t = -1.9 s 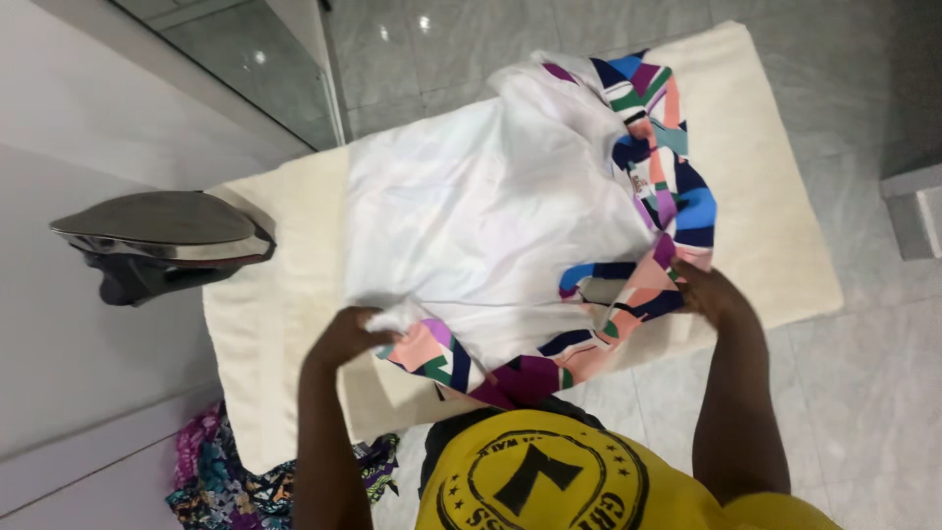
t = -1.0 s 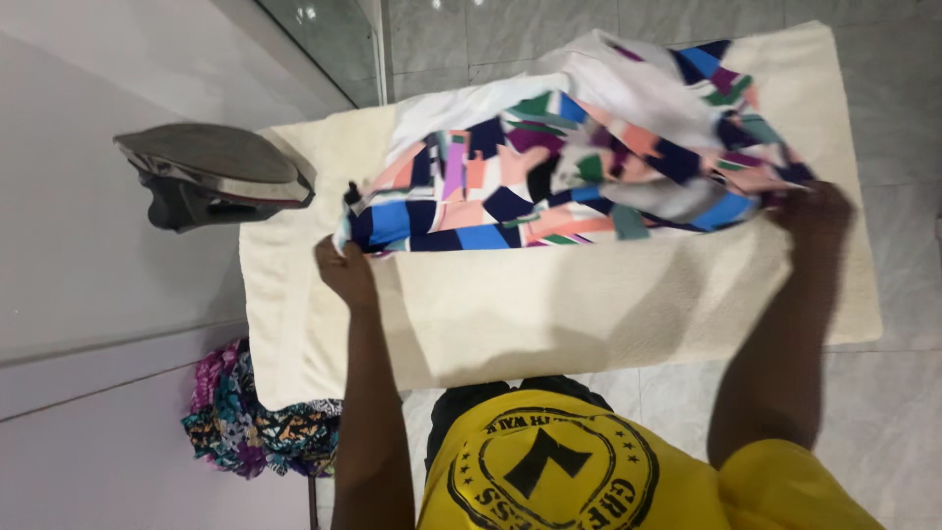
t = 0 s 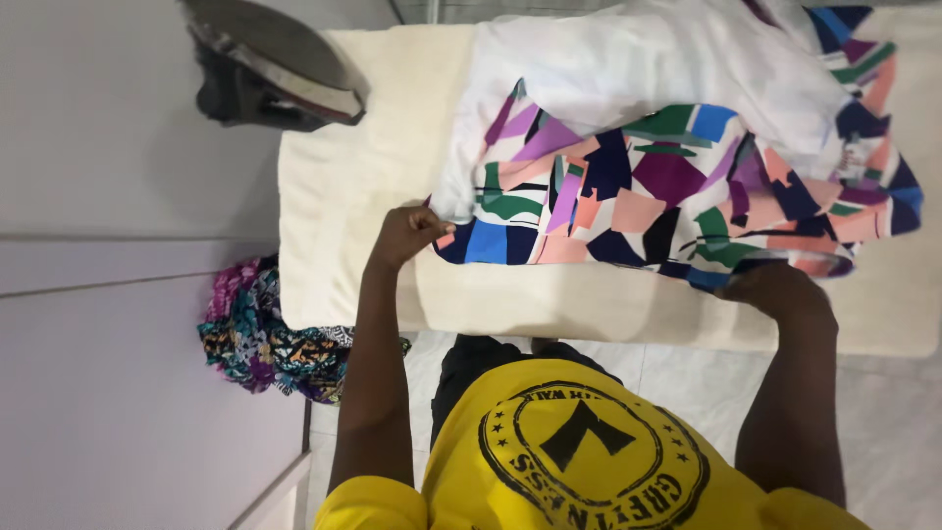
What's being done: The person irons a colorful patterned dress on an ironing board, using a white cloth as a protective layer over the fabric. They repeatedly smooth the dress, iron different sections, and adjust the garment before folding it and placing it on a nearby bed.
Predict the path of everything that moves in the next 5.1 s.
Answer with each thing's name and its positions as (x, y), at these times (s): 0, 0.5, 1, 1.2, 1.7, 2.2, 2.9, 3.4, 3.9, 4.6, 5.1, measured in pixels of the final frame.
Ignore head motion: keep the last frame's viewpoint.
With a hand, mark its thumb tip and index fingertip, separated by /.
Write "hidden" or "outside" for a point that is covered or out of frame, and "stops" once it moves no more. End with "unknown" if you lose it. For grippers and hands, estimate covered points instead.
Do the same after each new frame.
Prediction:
colorful patterned garment with white lining: (670, 155) (628, 140) (654, 118) (595, 154) (579, 111) (574, 135) (603, 136) (625, 150) (638, 152) (633, 121) (652, 122)
left hand: (445, 227)/(438, 229) (441, 251)/(439, 245) (476, 273)/(473, 266) (459, 271)/(455, 266) (413, 255)/(407, 257) (402, 242)/(403, 249) (452, 215)/(439, 187) (710, 184)/(723, 161) (757, 174)/(745, 173) (840, 147)/(841, 130) (879, 154)/(885, 152)
right hand: (718, 288)/(738, 278) (457, 112)/(461, 101) (544, 78)/(543, 45) (541, 38)/(569, 14) (488, 106)/(497, 91) (443, 96)/(448, 92) (462, 215)/(452, 188) (729, 260)/(736, 250) (857, 246)/(840, 258) (869, 232)/(854, 235) (858, 235)/(871, 221)

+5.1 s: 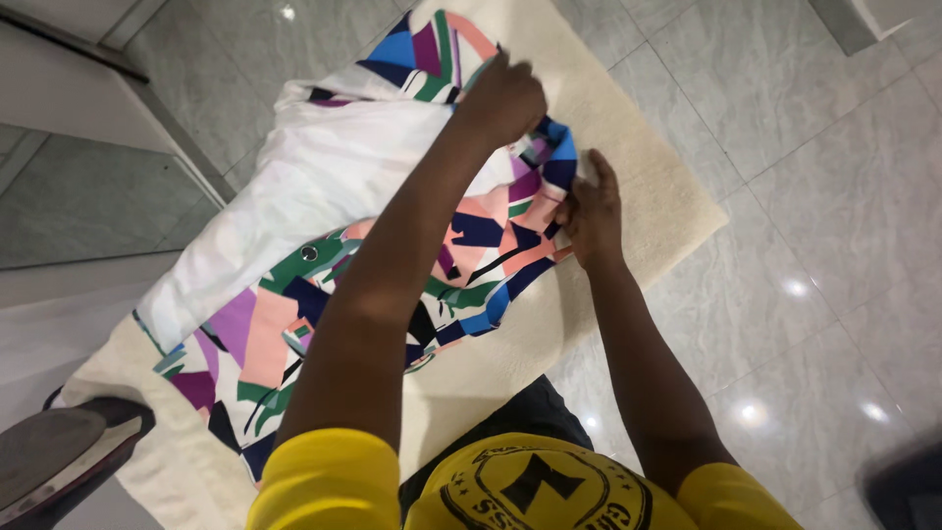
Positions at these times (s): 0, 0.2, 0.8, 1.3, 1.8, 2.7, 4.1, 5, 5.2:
colorful patterned garment with white lining: (353, 228) (368, 239) (404, 234) (400, 227) (355, 259) (366, 254) stops
dark corded clothes iron: (66, 456) (66, 456) (66, 456) (66, 456) (66, 456) (66, 456) (152, 421) (256, 410) (251, 369)
left hand: (533, 111)/(537, 105) (506, 91)/(508, 76) (452, 381)/(460, 333) (386, 370)/(346, 334) (250, 472)/(241, 468) (117, 508)/(79, 518) (141, 405)/(89, 413) (263, 391)/(219, 381) (246, 345)/(195, 331)
right hand: (580, 184)/(587, 157) (557, 204)/(591, 154) (564, 191)/(586, 196) (392, 334)/(394, 286) (315, 333)/(307, 322) (224, 453)/(210, 434) (301, 382)/(284, 352) (356, 339)/(347, 306) (349, 340)/(343, 308)

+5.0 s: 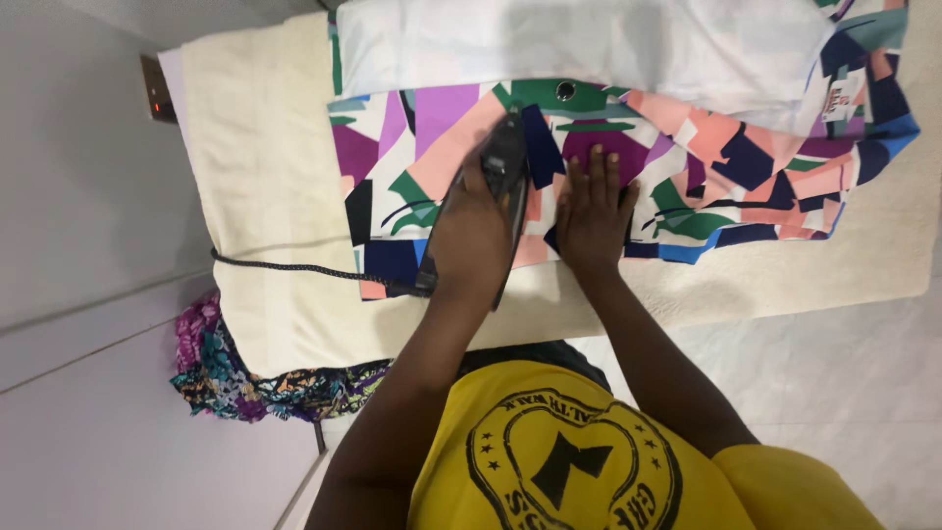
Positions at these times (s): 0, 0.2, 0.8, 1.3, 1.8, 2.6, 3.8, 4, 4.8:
colorful patterned garment with white lining: (603, 125) (603, 125) (603, 125) (603, 125) (603, 125) (603, 125) (603, 125) (603, 125) (611, 96)
dark corded clothes iron: (483, 199) (499, 156) (511, 184) (467, 212) (363, 244) (645, 187) (647, 210) (729, 159) (800, 126)
left hand: (516, 184)/(471, 146) (525, 127)/(488, 76) (540, 167)/(500, 121) (496, 191)/(451, 150) (378, 244)/(339, 194) (642, 209)/(679, 149) (649, 219)/(668, 143) (726, 192)/(755, 121) (787, 171)/(838, 122)
right hand: (565, 194)/(576, 157) (562, 191)/(574, 156) (561, 188)/(574, 152) (562, 189)/(575, 153) (576, 201)/(595, 169) (644, 253)/(664, 231) (721, 245)/(730, 234) (806, 209)/(828, 204) (861, 170)/(847, 184)

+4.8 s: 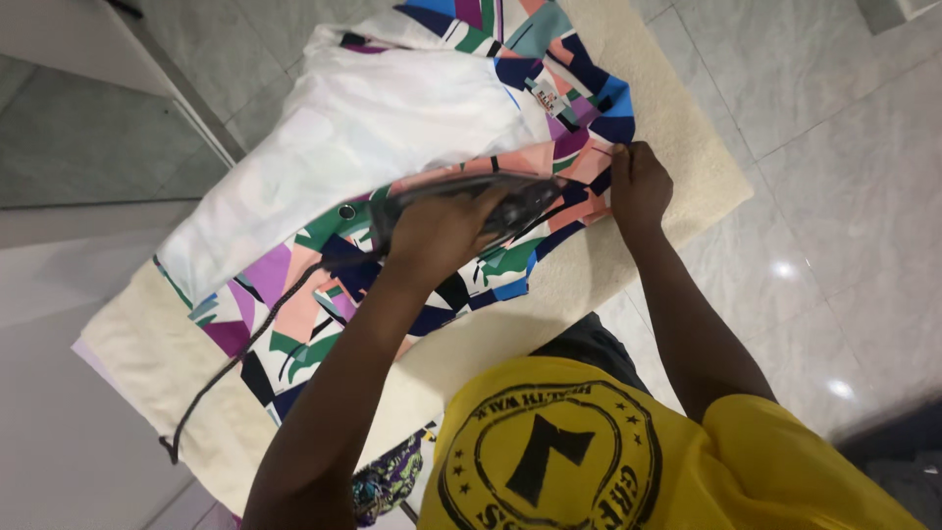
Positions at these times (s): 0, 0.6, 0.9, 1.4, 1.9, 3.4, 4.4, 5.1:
dark corded clothes iron: (464, 211) (471, 216) (458, 223) (554, 174) (551, 191) (402, 269) (308, 456) outside
left hand: (501, 228)/(508, 176) (500, 236)/(501, 184) (483, 231)/(477, 179) (596, 175)/(599, 128) (606, 196)/(600, 159) (432, 252)/(393, 214) (348, 414)/(321, 393) (48, 438)/(53, 446)
right hand: (619, 146)/(623, 157) (620, 181)/(631, 177) (622, 188)/(628, 180) (623, 197)/(631, 188) (626, 206)/(655, 211) (512, 205)/(520, 155) (521, 201)/(517, 148) (306, 386)/(281, 351)

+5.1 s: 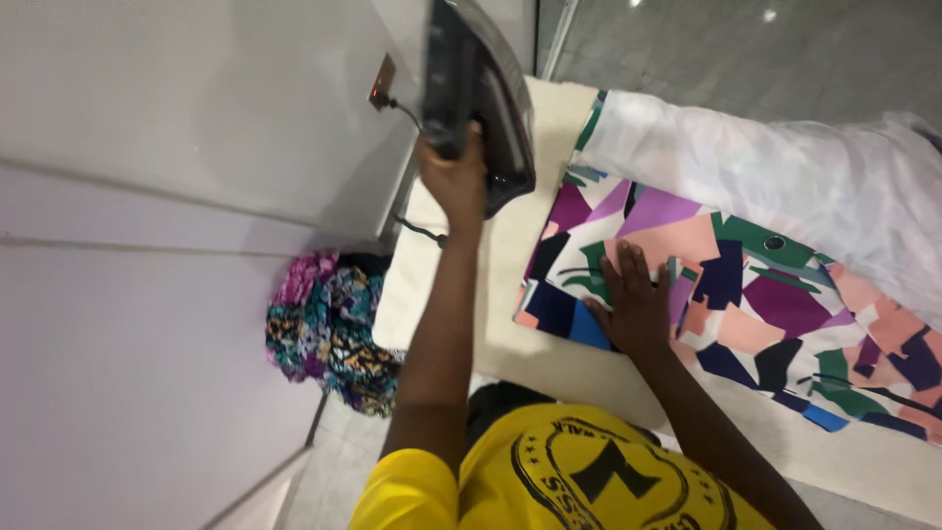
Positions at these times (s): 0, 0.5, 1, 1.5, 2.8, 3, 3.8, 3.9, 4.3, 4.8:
colorful patterned garment with white lining: (765, 265) (765, 265) (771, 267) (785, 260) (720, 353) (727, 317) (726, 287) (739, 272) (731, 335) (711, 354)
dark corded clothes iron: (474, 103) (475, 177) (475, 195) stops
left hand: (474, 126)/(448, 130) (483, 215)/(465, 209) (538, 265)/(506, 249) (571, 258)/(557, 260) (484, 376)/(467, 363) (561, 312)/(556, 295) (640, 73)/(626, 75) (643, 62)/(631, 68) (531, 259)/(524, 252) (502, 274)/(493, 256)
right hand: (585, 300)/(606, 258) (621, 294)/(630, 270) (939, 408)/(941, 420) outside outside outside (930, 303)/(939, 306) outside outside (843, 343)/(859, 351)

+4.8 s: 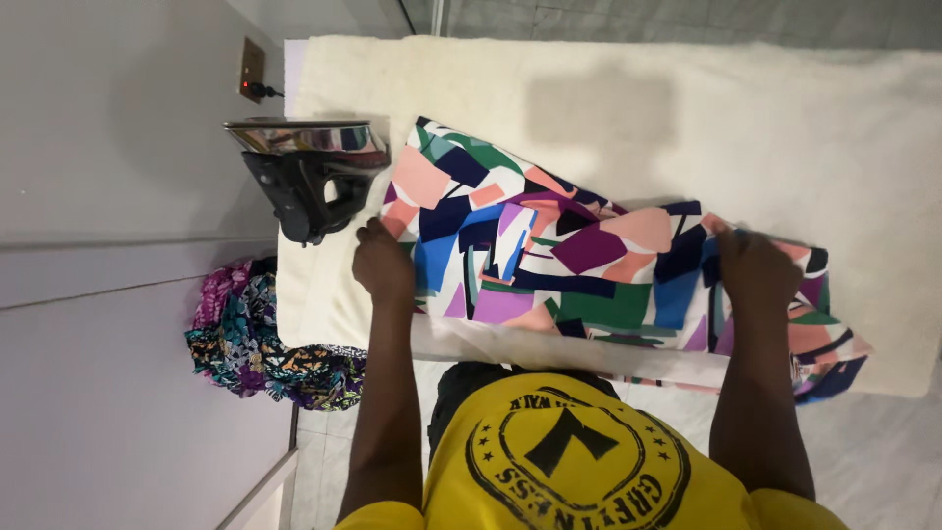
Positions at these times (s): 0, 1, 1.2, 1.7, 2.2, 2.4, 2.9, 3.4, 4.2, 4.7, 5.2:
dark corded clothes iron: (309, 174) (309, 174) (309, 174) (296, 155) (394, 222) (399, 172) (427, 210) (469, 185) (462, 212) (602, 236) (699, 220)
left hand: (390, 240)/(376, 224) (504, 186)/(484, 137) (475, 247)/(458, 206) (327, 194)/(296, 181) (435, 205)/(398, 170) (436, 154)/(400, 123) (468, 207)/(452, 162) (510, 174)/(487, 137) (475, 227)/(445, 182) (622, 257)/(633, 210) (708, 242)/(709, 197)
right hand: (721, 233)/(737, 238) (703, 215)/(732, 202) (576, 224)/(586, 196) (498, 235)/(521, 193) (473, 244)/(498, 194) (470, 247)/(499, 197) (529, 225)/(545, 184) (531, 221)/(548, 177) (584, 225)/(585, 202) (693, 235)/(744, 216) (700, 261)/(763, 258)

